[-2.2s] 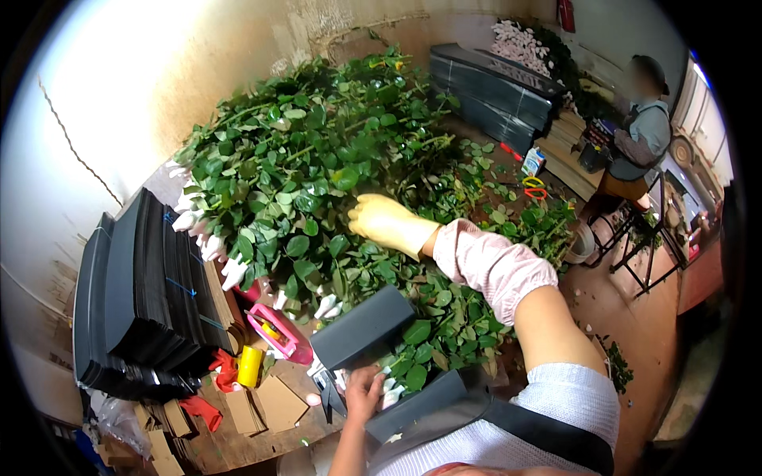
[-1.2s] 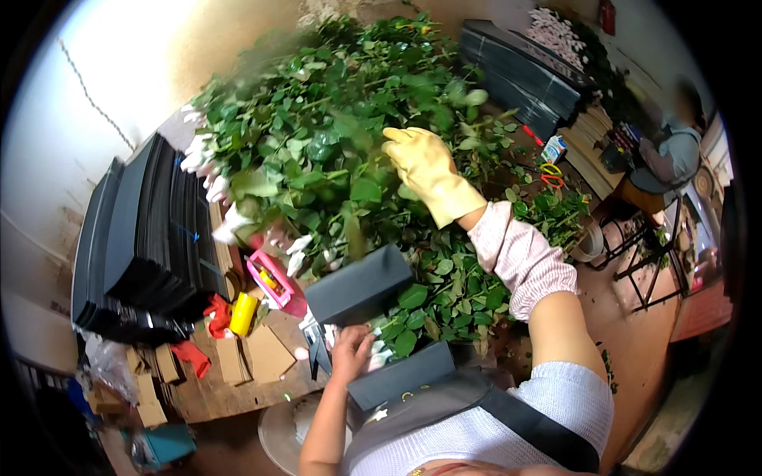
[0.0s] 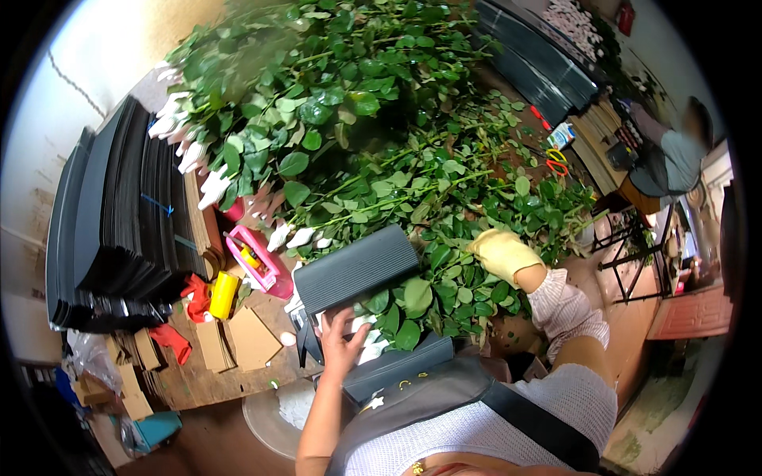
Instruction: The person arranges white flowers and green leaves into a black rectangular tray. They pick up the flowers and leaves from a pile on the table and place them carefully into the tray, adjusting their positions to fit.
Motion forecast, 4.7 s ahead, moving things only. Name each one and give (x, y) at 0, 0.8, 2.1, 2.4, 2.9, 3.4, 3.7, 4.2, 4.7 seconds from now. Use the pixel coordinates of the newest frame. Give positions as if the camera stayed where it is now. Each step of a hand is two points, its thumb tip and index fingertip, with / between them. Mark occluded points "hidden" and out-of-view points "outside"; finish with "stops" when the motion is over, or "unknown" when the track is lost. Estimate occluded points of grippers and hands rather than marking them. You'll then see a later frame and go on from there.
pale pink rose with leafy stem: (467, 248) (379, 206) (387, 291) (393, 288) (398, 286) stops
white mesh bud sleeves: hidden (362, 312) (331, 328) (319, 321) (346, 317) (350, 326) (334, 346) (351, 341) (348, 362)
left hand: (369, 326)/(351, 310) (374, 319)/(355, 300) (334, 321)/(329, 328) (325, 309)/(329, 317) (347, 306)/(350, 311) (361, 322)/(353, 332) (330, 327)/(336, 335) (363, 334)/(360, 342) (365, 352)/(356, 355)
right hand: (487, 254)/(473, 250) (472, 194)/(434, 181) (384, 293)/(398, 287) (384, 294)/(401, 287) (386, 292)/(401, 288) (390, 309)/(397, 290) (390, 306)/(399, 292) (431, 337)/(400, 316) (402, 343)/(400, 333)

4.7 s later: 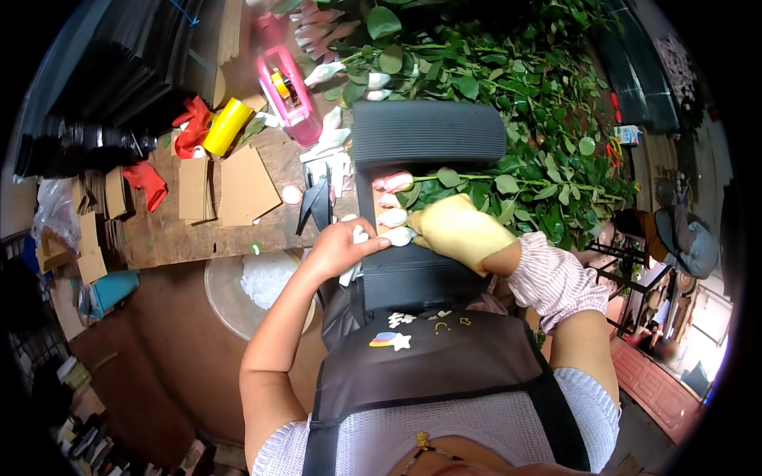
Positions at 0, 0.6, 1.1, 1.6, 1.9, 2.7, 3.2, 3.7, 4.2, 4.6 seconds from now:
black corrugated wrapping sheet: (425, 196) (425, 196) (425, 196) (425, 196) (425, 196) (425, 196) (425, 196) (425, 196) (425, 196) (423, 158)
white mesh bud sleeves: (355, 244) (285, 281) hidden hidden hidden hidden hidden hidden hidden hidden
left hand: (379, 237)/(365, 239) (285, 272)/(283, 280) (395, 246)/(366, 182) (393, 233)/(370, 189) (392, 230)/(372, 191) (394, 212)/(380, 200) (394, 211)/(371, 169) (387, 193)/(374, 178) (385, 197)/(370, 186) (383, 193)/(377, 182)
right hand: (425, 242)/(424, 229) (456, 257)/(427, 237) (439, 242)/(419, 229) (441, 247)/(412, 217) (414, 214)/(413, 203) (411, 197)/(407, 175) (411, 192)/(415, 184) (403, 187)/(404, 176) (414, 190)/(411, 174) (513, 123)/(499, 102)

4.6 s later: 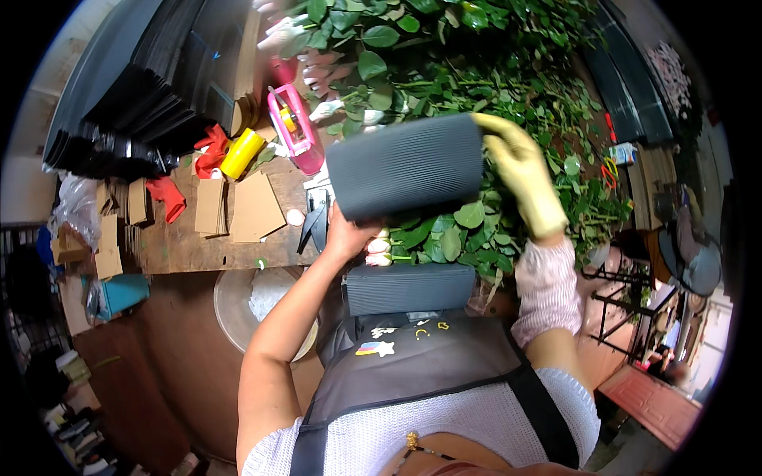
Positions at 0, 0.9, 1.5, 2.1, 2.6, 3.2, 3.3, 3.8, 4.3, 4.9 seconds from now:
black corrugated wrapping sheet: (407, 184) (413, 231) (414, 206) (421, 221) (412, 227) (398, 226) (402, 228) (401, 223) (403, 224) (399, 232)
brown cardboard piece: (257, 207) (257, 207) (252, 208) (395, 242) (386, 229) (393, 222) (398, 223) (410, 222) (422, 221) (438, 215)
bunch of leafy roses: hidden hidden hidden hidden hidden outside outside outside (466, 89) (469, 108)
left hand: (379, 220)/(374, 209) (407, 258)/(419, 212) (420, 250)/(425, 203) (405, 247)/(415, 210) (361, 241)/(365, 220) (379, 250)/(377, 242) (378, 249)/(377, 241) (375, 249)/(376, 241) (371, 249)/(377, 241) (378, 256)/(379, 232)
right hand: (490, 149)/(477, 131) (425, 289)/(415, 250) (279, 221)/(257, 200) (432, 217)/(404, 200) (397, 222)/(410, 235) (438, 36)/(435, 20) (447, 16)/(449, 0) (466, 18)/(463, 9) (494, 100)/(491, 78) (555, 143)/(535, 120)

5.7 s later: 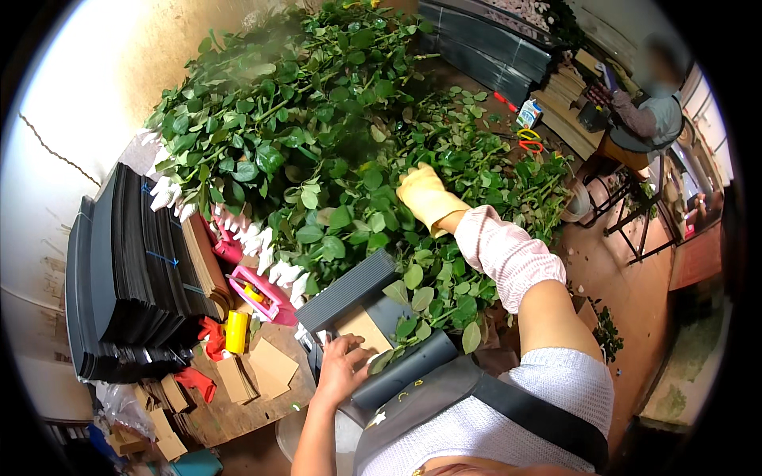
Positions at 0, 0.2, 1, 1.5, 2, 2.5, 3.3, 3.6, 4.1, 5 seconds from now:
pale pink rose with leafy stem: (393, 200) (390, 181) (459, 260) (442, 298) hidden hidden hidden hidden hidden hidden
pale pink rose with leafy stem: hidden hidden hidden hidden (421, 262) (430, 286) hidden hidden hidden hidden
pale pink rose with leafy stem: hidden hidden hidden hidden hidden hidden (417, 251) (437, 288) (437, 288) hidden
pale pink rose with leafy stem: hidden hidden hidden hidden hidden hidden hidden hidden (391, 211) (406, 241)
left hand: (370, 366)/(374, 352) (370, 368)/(373, 353) (370, 367)/(355, 332) (371, 365)/(371, 341) (370, 357)/(352, 328) (367, 359)/(364, 335) (367, 347)/(357, 329) (368, 347)/(360, 329) (365, 339)/(359, 333) (360, 340)/(346, 327)
right hand: (415, 199)/(413, 195) (415, 176)/(414, 167) (496, 226)/(479, 217) (406, 212)/(392, 200) (454, 243)/(431, 246) (425, 264)/(428, 256) (427, 244)/(425, 241) (470, 277)/(460, 264) (402, 221)/(396, 214) (450, 222)/(428, 223)

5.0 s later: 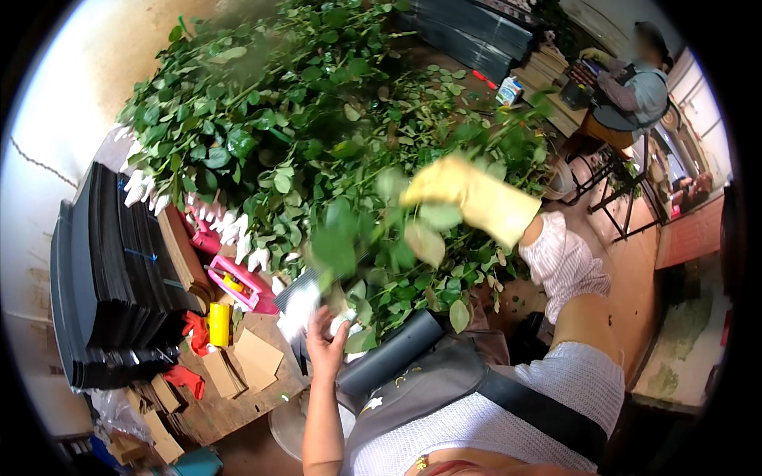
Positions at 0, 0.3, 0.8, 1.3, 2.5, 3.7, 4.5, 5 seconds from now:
pale pink rose with leafy stem: (387, 220) (413, 250) (408, 251) hidden hidden hidden hidden hidden
pale pink rose with leafy stem: hidden hidden (376, 205) (402, 195) (374, 274) (354, 287) stops
white mesh bud sleeves: hidden hidden hidden hidden (339, 299) (305, 338) (335, 351) (328, 398)
left hand: (345, 324)/(330, 311) (347, 325)/(328, 307) (347, 324)/(338, 310) (350, 323)/(329, 301) (337, 310)/(333, 311) (291, 338)/(300, 347) (343, 339)/(336, 355) (322, 372)/(323, 379)
right hand: (432, 198)/(409, 200) (433, 250)/(411, 251) (398, 206)/(390, 203) (442, 172)/(429, 167) (359, 285)/(370, 275) (360, 294)/(365, 279) (382, 314)/(356, 281) (365, 325)/(344, 302)

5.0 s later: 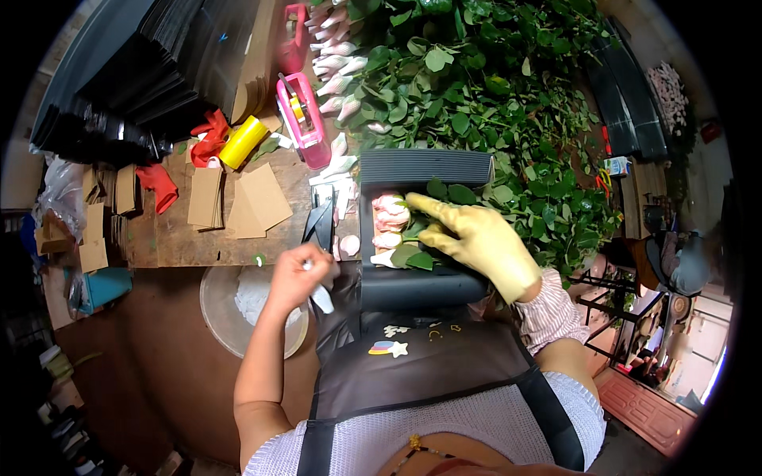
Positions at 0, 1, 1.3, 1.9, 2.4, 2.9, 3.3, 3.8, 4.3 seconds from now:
white mesh bud sleeves: (317, 289) (219, 311) hidden hidden hidden hidden hidden hidden hidden
left hand: (330, 258)/(324, 267) (281, 292)/(269, 292) (401, 267)/(369, 204) (397, 252)/(375, 203) (398, 244)/(391, 213) (394, 235)/(374, 211) (395, 220)/(381, 205) (391, 222)/(377, 206) (382, 209)/(370, 198)
right hand: (425, 242)/(418, 205) (435, 271)/(424, 262) (433, 258)/(429, 258) (418, 247)/(417, 241) (422, 239)/(417, 231) (410, 213)/(413, 204) (411, 221)/(417, 214) (409, 210)/(405, 201) (472, 312)/(483, 302)

